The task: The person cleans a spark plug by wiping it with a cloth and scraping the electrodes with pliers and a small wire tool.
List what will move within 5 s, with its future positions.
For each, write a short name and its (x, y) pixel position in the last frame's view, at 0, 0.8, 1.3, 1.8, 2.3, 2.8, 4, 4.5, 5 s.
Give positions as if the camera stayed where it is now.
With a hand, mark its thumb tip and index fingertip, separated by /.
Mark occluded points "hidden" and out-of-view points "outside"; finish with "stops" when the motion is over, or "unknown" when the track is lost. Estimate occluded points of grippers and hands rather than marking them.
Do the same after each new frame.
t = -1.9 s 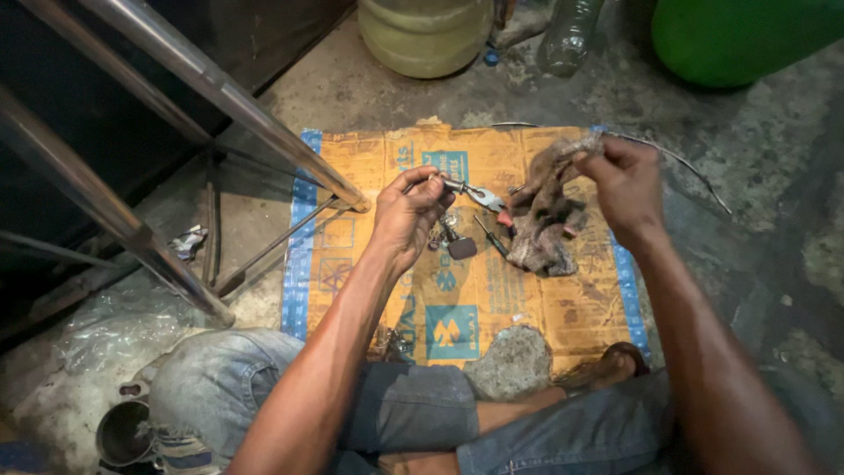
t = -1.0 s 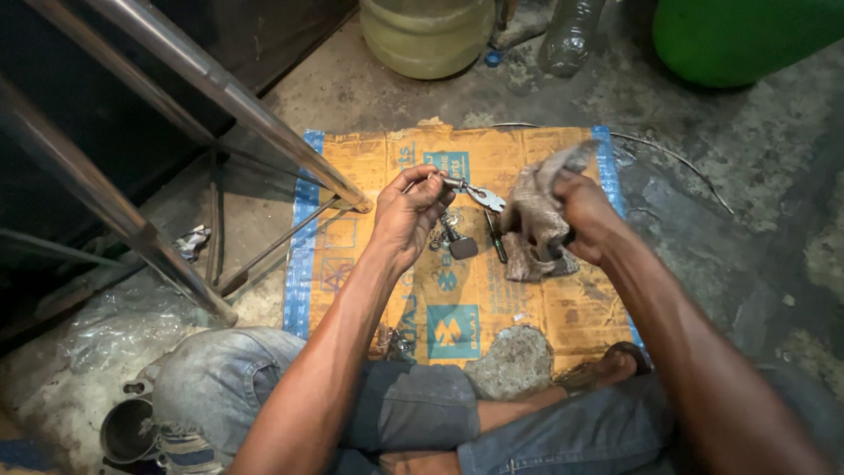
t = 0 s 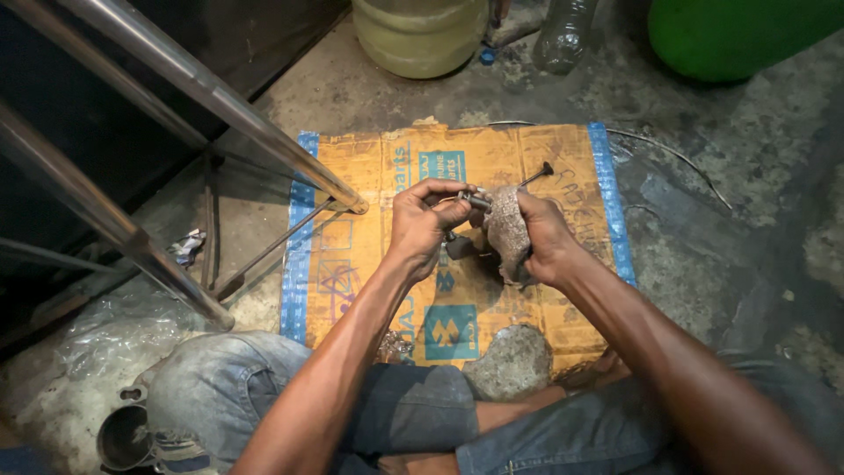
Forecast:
dirty grey-brown cloth: (508, 231) (500, 228) (511, 235) (503, 236) (497, 252) (501, 247) (506, 246) (500, 250) (498, 252)
small metal engine part (spark plug): (473, 199) (472, 195) (460, 193) (465, 196) (470, 218) (479, 220) (479, 214) (471, 209) (480, 201)
left hand: (466, 203)/(463, 187) (465, 202)/(465, 192) (445, 191)/(449, 180) (453, 195)/(451, 181) (474, 214)/(472, 202) (475, 220)/(476, 208) (469, 216)/(475, 202) (463, 206)/(473, 185) (479, 216)/(478, 211)
right hand: (500, 196)/(483, 205) (491, 219)/(491, 205) (511, 192)/(489, 198) (494, 201)/(478, 198) (490, 230)/(487, 220) (498, 219)/(487, 214) (513, 209)/(486, 211) (489, 207)/(467, 209) (495, 211)/(483, 207)

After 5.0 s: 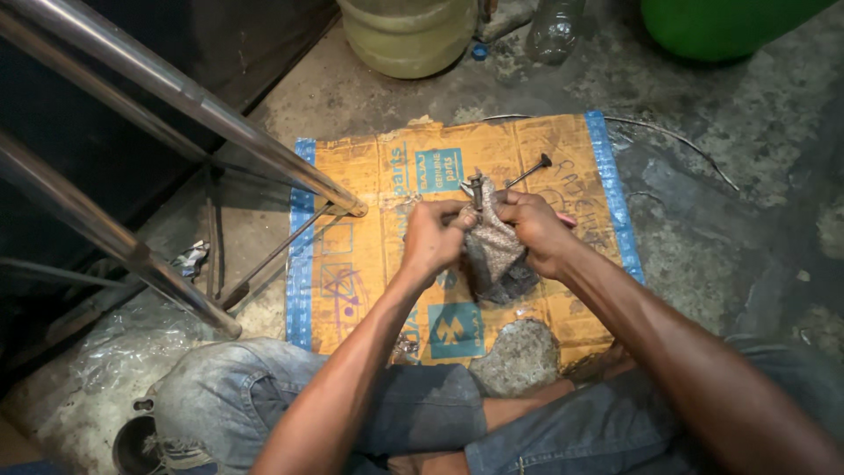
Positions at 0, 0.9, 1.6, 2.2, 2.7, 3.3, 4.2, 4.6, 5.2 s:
small metal engine part (spark plug): (475, 198) (467, 211) hidden hidden (486, 230) (446, 204) hidden hidden hidden
left hand: (475, 213)/(473, 208) (458, 216)/(467, 207) (483, 220)/(477, 215) (472, 227)/(488, 212) (475, 228)/(487, 217) (455, 199)/(454, 195) (489, 223)/(489, 207) (485, 228)/(493, 218) (470, 200)/(461, 216)
right hand: (491, 207)/(479, 204) (479, 218)/(478, 202) (493, 218)/(503, 211) (503, 218)/(493, 209) (512, 192)/(523, 194) (513, 200)/(502, 173) (491, 191)/(490, 181) (507, 180)/(506, 174) (489, 201)/(486, 194)

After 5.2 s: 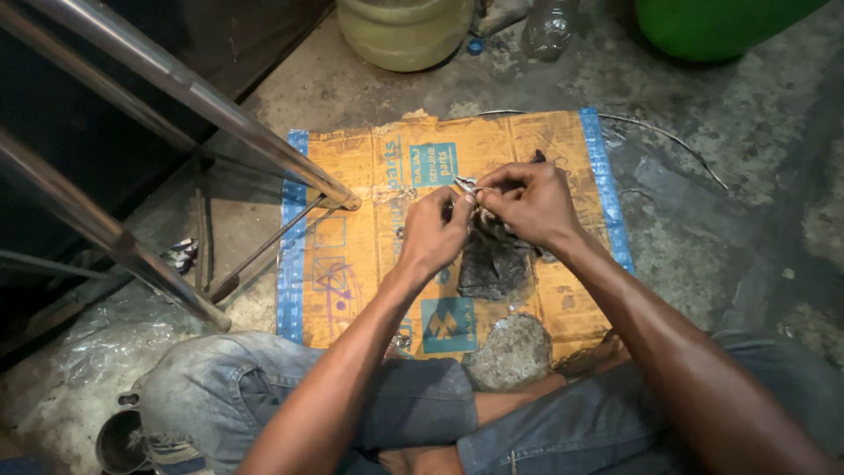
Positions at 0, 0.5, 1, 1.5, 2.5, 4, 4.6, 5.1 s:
dirty grey-brown cloth: (493, 256) (512, 256) (496, 256) (519, 259) (492, 256) (501, 277) stops
left hand: (466, 196)/(457, 212) (493, 230)/(501, 215) (453, 185)/(453, 211) (498, 240)/(505, 231) (469, 206)/(476, 206) (441, 188)/(448, 190) (446, 195)/(446, 187) (446, 194)/(447, 188)
right hand: (485, 197)/(483, 189) (508, 181)/(509, 177) (484, 200)/(480, 191) (496, 190)/(495, 182) (483, 190)/(481, 187) (481, 192)/(464, 178) (460, 222)/(445, 205) (465, 218)/(453, 208)

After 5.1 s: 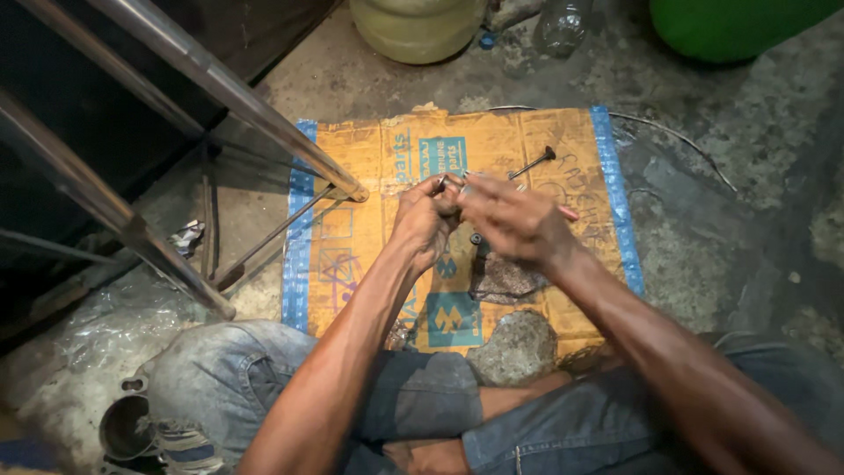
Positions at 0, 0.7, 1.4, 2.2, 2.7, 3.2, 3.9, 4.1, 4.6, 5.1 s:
small dark grey sandpaper piece: (464, 193) (469, 192) (468, 188) (477, 186) (469, 198) (473, 192) (497, 181) (480, 187) (465, 197) (471, 190)
right hand: (475, 216)/(464, 205) (480, 210)/(476, 193) (473, 209)/(467, 199) (477, 206)/(472, 190) (477, 215)/(469, 205) (481, 210)/(473, 204) (497, 189)/(497, 171) (477, 204)/(478, 182) (467, 220)/(462, 203) (474, 211)/(468, 196)

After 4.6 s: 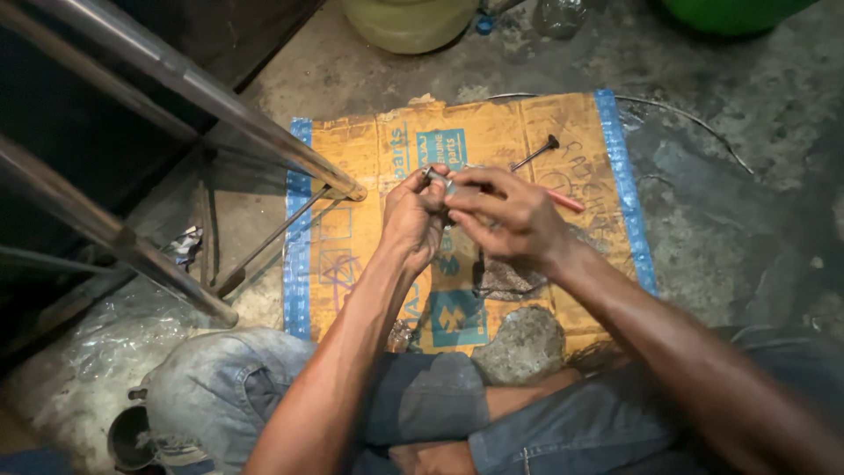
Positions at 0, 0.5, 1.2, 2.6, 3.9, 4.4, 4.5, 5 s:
small dark grey sandpaper piece: (456, 191) (463, 183) (461, 187) (460, 192) (464, 174) stops
right hand: (460, 215)/(453, 198) (468, 205)/(460, 189) (466, 209)/(459, 199) (465, 218)/(456, 205) (462, 206)/(458, 191) (472, 203)/(458, 194) stops

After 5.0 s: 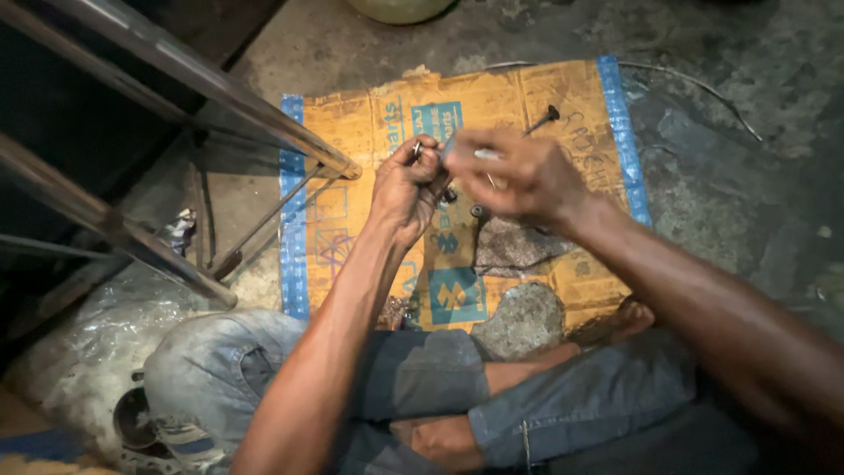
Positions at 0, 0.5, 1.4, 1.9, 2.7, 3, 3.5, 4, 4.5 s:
small metal engine part (spark plug): (426, 153) (435, 155) (431, 142) (436, 147) (437, 148) (434, 142) (437, 147) (438, 141) (444, 140)
small dark grey sandpaper piece: (454, 148) (467, 142) (456, 151) (466, 145) (464, 153) (461, 153) (472, 147) (464, 162) (479, 131)
left hand: (440, 159)/(432, 143) (439, 160)/(435, 145) (437, 141)/(439, 134) (440, 153)/(439, 140) (442, 149)/(441, 139) (442, 148)/(441, 137) (442, 150)/(442, 139) (441, 144)/(444, 134) (437, 142)/(442, 118)
right hand: (465, 177)/(451, 165) (469, 171)/(457, 157) (466, 183)/(457, 165) (468, 173)/(458, 165) (475, 179)/(462, 169) (474, 187)/(460, 175) (471, 177)/(464, 167) (480, 194)/(465, 174) (488, 160)/(480, 141)

